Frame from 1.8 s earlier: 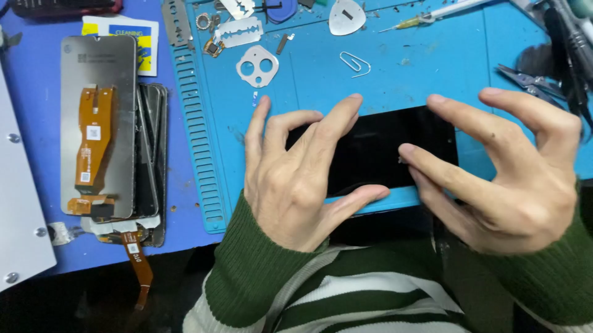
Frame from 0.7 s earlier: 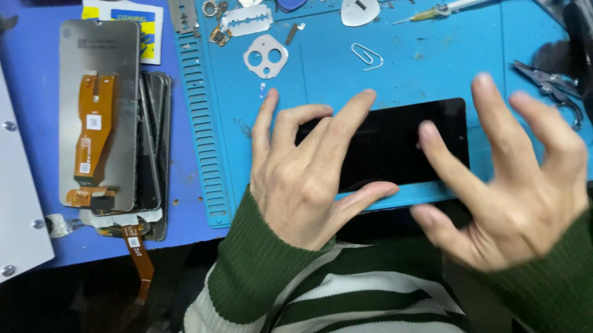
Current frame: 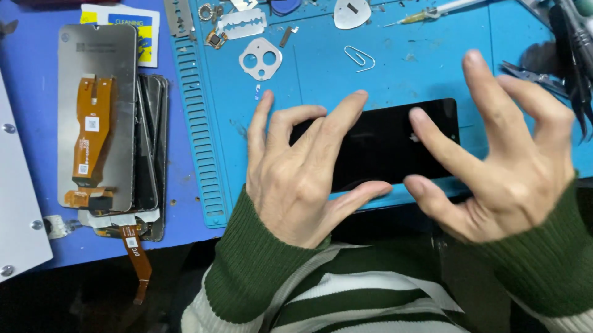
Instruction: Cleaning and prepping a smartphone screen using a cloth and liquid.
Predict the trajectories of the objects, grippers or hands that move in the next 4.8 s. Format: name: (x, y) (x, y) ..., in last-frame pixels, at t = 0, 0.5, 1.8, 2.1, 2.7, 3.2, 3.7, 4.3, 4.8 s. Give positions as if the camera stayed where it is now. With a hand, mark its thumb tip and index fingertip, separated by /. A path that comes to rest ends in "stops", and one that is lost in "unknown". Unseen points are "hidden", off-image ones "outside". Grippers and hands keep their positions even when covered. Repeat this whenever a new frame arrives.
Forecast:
small white cloth wad: (415, 137) (431, 161) (414, 146) (428, 140) (424, 153) (416, 156) (434, 137) (427, 137) (425, 138)
right hand: (408, 181)/(417, 116) (447, 225)/(433, 163) (423, 187)/(417, 134) (428, 194)/(418, 141) (453, 204)/(427, 155) (423, 166)/(420, 145) (451, 138)/(449, 126) (428, 195)/(438, 140) (434, 200)/(431, 146)

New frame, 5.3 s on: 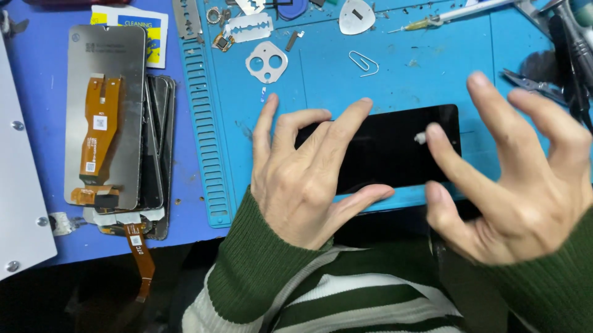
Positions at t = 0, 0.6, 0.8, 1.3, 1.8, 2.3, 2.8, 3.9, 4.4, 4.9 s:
small white cloth wad: (422, 138) (433, 147) (423, 132) (453, 144) (440, 136) (434, 130) (431, 129) (435, 144) (426, 132) (430, 134)
right hand: (432, 181)/(432, 133) (441, 202)/(435, 154) (428, 168)/(433, 127) (467, 144)/(467, 134) (460, 153)/(449, 144) (444, 181)/(439, 132) (452, 185)/(436, 132) (439, 202)/(432, 147) (431, 181)/(429, 121) (431, 174)/(431, 119)

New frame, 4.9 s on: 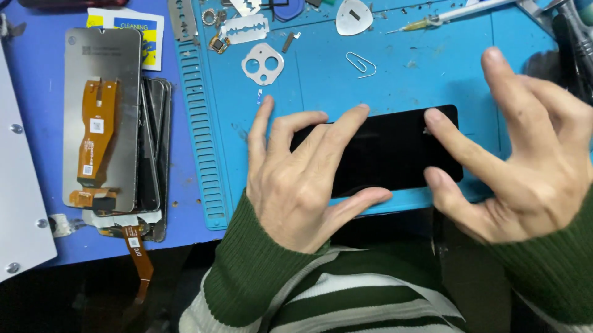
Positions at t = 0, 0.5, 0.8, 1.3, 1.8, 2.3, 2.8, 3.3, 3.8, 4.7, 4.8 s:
small white cloth wad: (428, 130) (436, 125) (432, 115) (426, 139) (436, 117) (445, 127) (440, 120) hidden hidden (441, 130) (440, 137)
right hand: (429, 171)/(429, 116) (444, 169)/(444, 108) (428, 151)/(436, 92) (435, 162)/(436, 132) (449, 121)/(445, 110) (451, 179)/(443, 135) (453, 165)/(448, 119) (428, 150)/(437, 103) (429, 149)/(439, 104) (456, 177)/(450, 127) (454, 186)/(451, 131)

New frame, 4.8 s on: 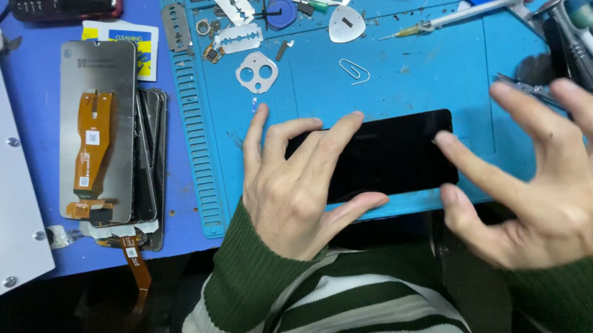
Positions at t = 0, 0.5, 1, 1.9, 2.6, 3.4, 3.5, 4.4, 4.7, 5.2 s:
small white cloth wad: (435, 141) (449, 131) (443, 158) (441, 166) (424, 151) (427, 165) (437, 145) (417, 150) (434, 148) (440, 169)
right hand: (450, 188)/(446, 134) (458, 133)/(463, 116) (466, 188)/(450, 156) (467, 217)/(453, 166) (420, 185)/(426, 134) (438, 216)/(433, 162) (420, 191)/(418, 140) (419, 186)/(415, 134) (409, 192)/(410, 142) (449, 190)/(435, 167)

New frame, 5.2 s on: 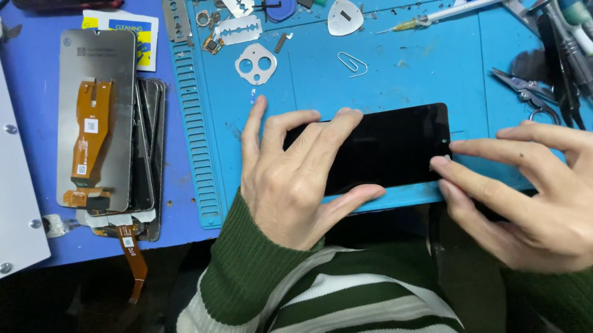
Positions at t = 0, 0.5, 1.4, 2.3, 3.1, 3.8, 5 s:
small white cloth wad: (439, 162) (420, 162) (419, 150) (423, 165) (414, 145) (472, 163) (438, 144)
right hand: (447, 182)/(435, 159) (437, 182)/(420, 165) (422, 200)/(412, 157) (443, 209)/(429, 161) (405, 185)/(411, 122) (493, 168)/(480, 154) (431, 191)/(440, 128)

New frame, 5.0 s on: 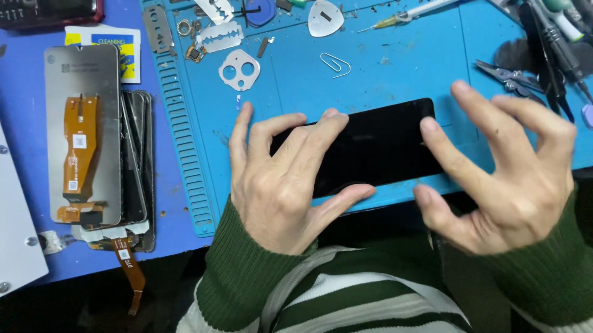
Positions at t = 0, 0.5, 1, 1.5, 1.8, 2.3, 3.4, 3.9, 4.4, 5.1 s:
small white cloth wad: (424, 142) (430, 147) (432, 155) (435, 168) (429, 163) (426, 164) (431, 140) (420, 128) (420, 109) (416, 129)
right hand: (420, 189)/(425, 126) (435, 192)/(434, 137) (441, 208)/(442, 152) (440, 232)/(439, 175) (438, 224)/(435, 168) (440, 216)/(432, 168) (458, 191)/(437, 146) (433, 174)/(430, 121) (423, 145)/(426, 92) (421, 187)/(424, 130)

